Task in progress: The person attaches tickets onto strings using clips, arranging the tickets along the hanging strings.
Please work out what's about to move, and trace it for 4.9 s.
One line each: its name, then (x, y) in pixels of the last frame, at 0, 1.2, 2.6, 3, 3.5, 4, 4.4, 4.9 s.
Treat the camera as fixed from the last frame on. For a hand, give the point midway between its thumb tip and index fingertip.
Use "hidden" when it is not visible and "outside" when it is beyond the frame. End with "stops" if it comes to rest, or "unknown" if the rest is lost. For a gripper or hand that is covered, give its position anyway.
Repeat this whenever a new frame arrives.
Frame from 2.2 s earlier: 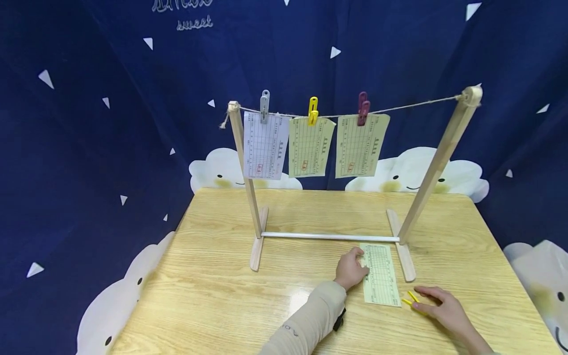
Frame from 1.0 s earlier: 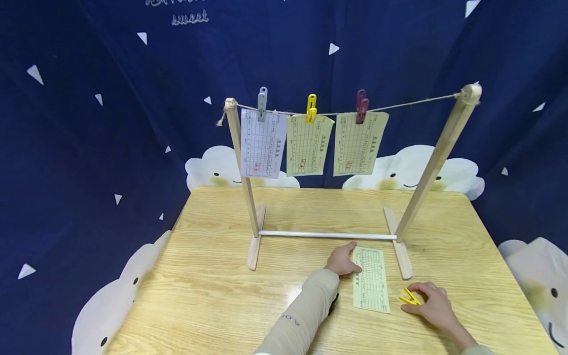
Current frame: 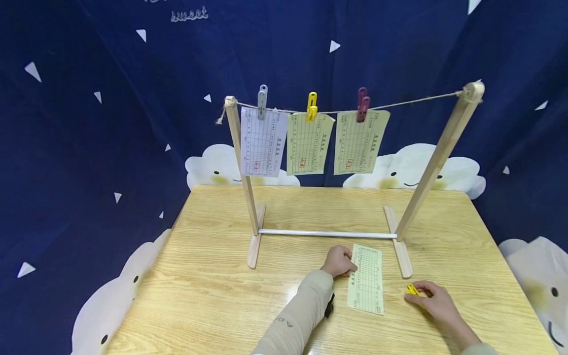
pale green paper ticket: (366, 279) (363, 275) (367, 261) (372, 261) (376, 254) (378, 246) (381, 238) (381, 228)
yellow plastic clip: (414, 291) (419, 288) (425, 271) (428, 264) (432, 250) (432, 236) (436, 219) (439, 206)
left hand: (356, 265) (356, 257) (360, 253) (364, 251) (366, 246) (366, 236) (368, 228) (368, 218)
right hand: (410, 291) (418, 280) (427, 264) (427, 258) (430, 246) (430, 231) (435, 217) (437, 203)

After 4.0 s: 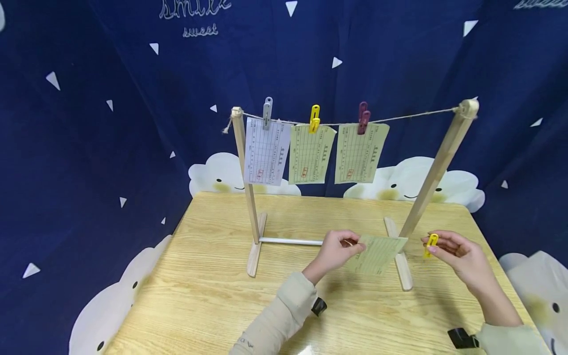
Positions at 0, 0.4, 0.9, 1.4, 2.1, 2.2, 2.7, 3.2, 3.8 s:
pale green paper ticket: (378, 255) (380, 247) (381, 237) (381, 229) (386, 210) (387, 205) (392, 192) (398, 182) (407, 172)
yellow plastic clip: (431, 246) (435, 229) (436, 216) (441, 202) (440, 181) (438, 177) (440, 156) (450, 135) (459, 111)
left hand: (366, 245) (368, 237) (368, 227) (368, 216) (371, 196) (372, 192) (376, 179) (382, 167) (389, 156)
right hand: (429, 241) (434, 227) (436, 213) (443, 200) (442, 179) (441, 176) (444, 155) (458, 132) (469, 104)

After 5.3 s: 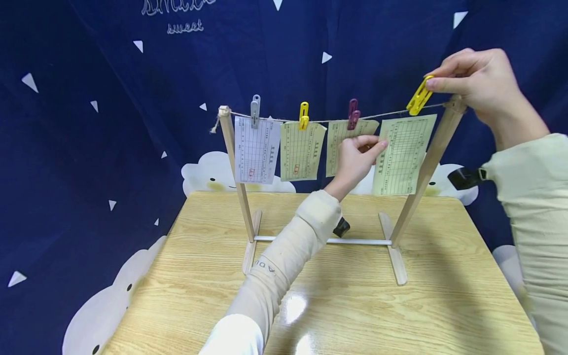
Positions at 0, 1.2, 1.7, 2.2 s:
yellow plastic clip: (421, 96) (415, 108) stops
right hand: (430, 80) (419, 98) (419, 98) unknown

